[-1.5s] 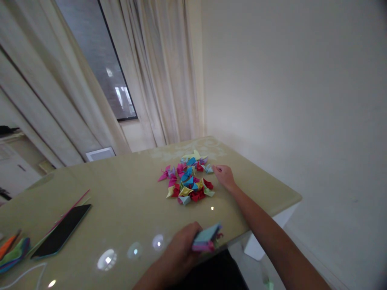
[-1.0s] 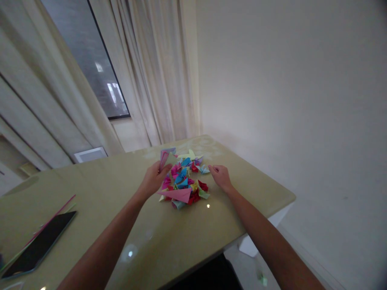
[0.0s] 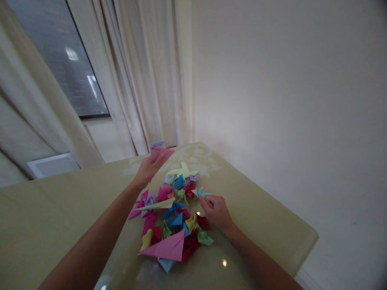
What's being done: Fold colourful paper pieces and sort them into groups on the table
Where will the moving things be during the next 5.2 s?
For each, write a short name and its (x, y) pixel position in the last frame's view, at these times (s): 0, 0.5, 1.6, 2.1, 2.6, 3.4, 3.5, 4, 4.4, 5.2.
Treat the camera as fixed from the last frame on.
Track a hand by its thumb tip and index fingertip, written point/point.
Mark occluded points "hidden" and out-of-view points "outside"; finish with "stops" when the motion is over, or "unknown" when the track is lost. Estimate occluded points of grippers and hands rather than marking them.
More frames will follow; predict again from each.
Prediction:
pile of colourful origami pieces: (174, 213) (174, 213) (174, 213) (174, 213) (174, 213) (167, 209) (161, 217) (163, 218) (147, 215) (129, 215)
red paper plane: hidden hidden (159, 179) hidden hidden hidden hidden (118, 243) (109, 241) (80, 271)
purple paper plane: hidden hidden hidden (177, 168) (197, 202) (194, 204) (195, 202) (196, 195) (174, 198) (174, 198)
pink paper plane: (167, 248) (167, 248) (167, 248) (167, 248) (167, 248) (191, 240) (191, 228) hidden hidden hidden
pale green paper plane: (161, 205) (161, 205) (161, 205) (161, 205) (158, 205) (154, 205) (147, 219) (144, 229) (143, 227) hidden
light blue paper plane: hidden hidden hidden (167, 210) (168, 220) (181, 209) (182, 202) hidden hidden (123, 289)
left hand: (165, 153)/(162, 164) (185, 154)/(180, 159) (163, 151)/(164, 158) (169, 169)/(171, 178) (175, 175)/(174, 181) (194, 261)/(196, 220) (194, 246)/(195, 210) (153, 197)/(154, 187) (104, 240)/(113, 215) (171, 221)/(173, 196)
right hand: (200, 197)/(212, 209) (200, 196)/(211, 208) (198, 200)/(210, 212) (200, 198)/(213, 210) (212, 185)/(218, 198) (151, 181)/(161, 183) (147, 189)/(154, 191) (194, 232)/(191, 195) (172, 204)/(171, 177) (186, 197)/(187, 179)

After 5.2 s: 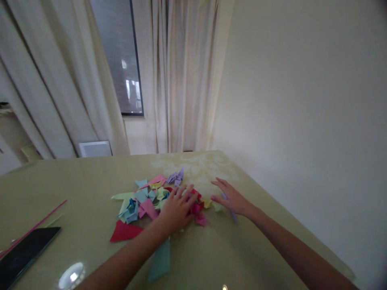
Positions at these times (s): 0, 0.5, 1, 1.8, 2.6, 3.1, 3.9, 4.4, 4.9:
pile of colourful origami pieces: (161, 201) (161, 199) (154, 201) (150, 197) (143, 199) (144, 203) (143, 200) (140, 210) (137, 212)
red paper plane: (125, 232) (125, 232) (132, 251) (203, 261) stops
light blue paper plane: (161, 261) (161, 261) (161, 261) (161, 261) (193, 224) (189, 223) (193, 220) (198, 217) (198, 217)
pale green winged origami: (125, 200) (121, 200) (114, 217) hidden hidden (139, 251) (168, 186) (151, 189) (130, 194)
left hand: (193, 216)/(197, 195) (140, 206)/(141, 196) (183, 272)/(190, 227) (130, 223)/(131, 203) (176, 207)/(175, 187) (129, 224)/(133, 206) (169, 192)/(163, 175) (136, 228)/(138, 208) (168, 220)/(171, 193)
right hand: (210, 198)/(210, 182) (182, 218)/(185, 185) (164, 188)/(163, 194) (170, 205)/(171, 183) (186, 219)/(182, 193) (169, 207)/(170, 183) (188, 240)/(185, 200) (154, 197)/(158, 179) (168, 208)/(166, 190)

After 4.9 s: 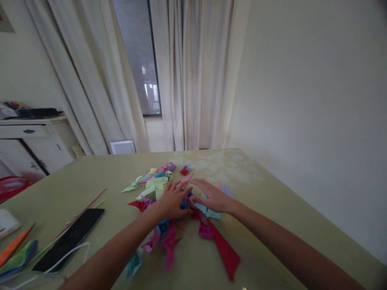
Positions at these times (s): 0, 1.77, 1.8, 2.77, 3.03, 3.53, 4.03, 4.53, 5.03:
pile of colourful origami pieces: (163, 201) (154, 192) (155, 194) (160, 202) (160, 198) (164, 191) (160, 192) (155, 190) (152, 192)
red paper plane: (225, 251) (225, 251) (225, 251) (225, 251) (225, 251) (225, 251) (216, 230) (191, 206) (192, 216)
purple paper plane: (227, 192) (227, 192) (227, 192) (227, 192) (227, 192) (227, 192) (221, 186) hidden hidden
pale green winged origami: (155, 186) (152, 198) (153, 202) (176, 184) (160, 182) (162, 192) (150, 201) (135, 211) (135, 211)
left hand: (190, 212)/(191, 188) (156, 227)/(154, 198) (158, 238)/(157, 204) unknown
right hand: (190, 200)/(186, 184) (170, 184)/(173, 171) (167, 182)/(169, 172) (193, 202)/(194, 183) (162, 187)/(164, 181) (189, 187)/(185, 185) (205, 230)/(202, 195) (163, 191)/(166, 172) (181, 161)/(185, 155)

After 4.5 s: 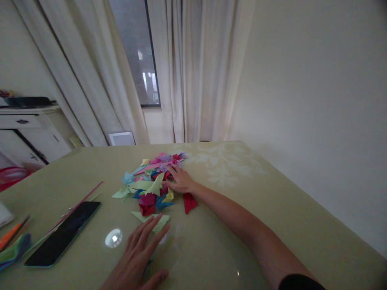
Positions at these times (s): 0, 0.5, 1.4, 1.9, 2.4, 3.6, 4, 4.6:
pile of colourful origami pieces: (153, 184) (149, 185) (146, 203) (148, 203) (143, 206) stops
red paper plane: (189, 202) (192, 212) (198, 238) (197, 223) hidden hidden hidden hidden
purple paper plane: hidden hidden hidden (193, 194) (194, 193) (194, 193) (202, 198) (212, 214)
magenta origami flower: hidden hidden hidden (209, 208) (219, 196) (236, 187) stops
small light blue origami: hidden hidden hidden hidden hidden (212, 214) (232, 198) hidden
left hand: (161, 264)/(166, 230) (197, 212)/(200, 202) (198, 216)/(201, 207) (190, 206)/(187, 189) (199, 211)/(199, 201) (206, 212)/(208, 212) (198, 213)/(195, 207) (201, 215)/(201, 205)
right hand: (161, 185)/(164, 166) (180, 153)/(185, 148) (165, 186)/(165, 179) (211, 218)/(209, 199) (216, 199)/(214, 194) (213, 216)/(212, 212) (232, 196)/(230, 196) (231, 194)/(230, 192)

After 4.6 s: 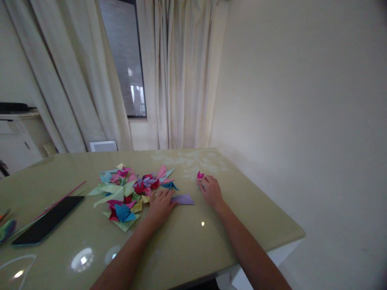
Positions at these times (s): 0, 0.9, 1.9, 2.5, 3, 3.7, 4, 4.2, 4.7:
red paper plane: hidden hidden (149, 207) (149, 207) (149, 207) (149, 207) (155, 207) (159, 207) (173, 203)
purple paper plane: (183, 200) (181, 187) (185, 180) (180, 195) (182, 193) (187, 202) (190, 191) (197, 179) (207, 202)
light blue paper plane: hidden hidden (167, 178) (178, 190) (176, 201) (183, 187) (186, 181) (188, 177) (200, 199)
left hand: (174, 200)/(175, 194) (163, 186)/(164, 185) (172, 186)/(168, 195) (178, 194)/(186, 206) (178, 193)/(187, 210) (185, 198)/(191, 215) (163, 193)/(166, 197) (155, 198)/(161, 200) (170, 205)/(168, 203)
right hand: (197, 183)/(197, 182) (187, 187)/(186, 189) (190, 183)/(191, 184) (187, 194)/(184, 182) (183, 191)/(185, 180) (183, 189)/(188, 193) (196, 178)/(200, 184) (207, 175)/(207, 180) (212, 199)/(217, 205)

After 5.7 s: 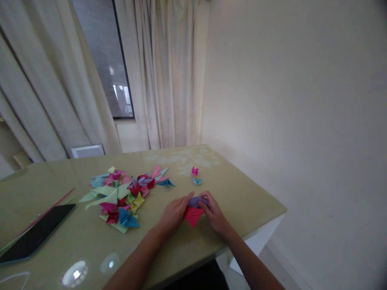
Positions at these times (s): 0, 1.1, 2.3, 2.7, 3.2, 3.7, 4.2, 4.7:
red paper plane: (193, 215) (191, 211) (192, 228) (193, 226) (193, 226) (196, 227) (198, 216) (197, 218)
purple paper plane: (197, 201) (198, 202) hidden hidden hidden (207, 227) (206, 214) (209, 215)
light blue paper plane: hidden (186, 203) hidden hidden hidden hidden hidden (182, 225)
small light blue origami: (197, 181) (197, 181) (197, 181) (197, 181) (197, 181) (197, 181) (194, 182) (190, 193)
bright blue origami flower: (166, 183) (166, 183) (166, 183) (186, 190) (196, 166) (204, 170) stops
left hand: (186, 207)/(195, 194) (180, 207)/(184, 203) (172, 191)/(168, 183) (183, 199)/(187, 199) (184, 199)/(184, 200) (198, 241)/(198, 215) (198, 224)/(196, 217) (151, 191)/(150, 186)
right hand: (199, 201)/(200, 201) (198, 204)/(195, 206) (201, 223)/(200, 222) (191, 194)/(186, 188) (199, 169)/(197, 169) (208, 172)/(207, 172) (194, 181)/(193, 181) (189, 193)/(189, 192)

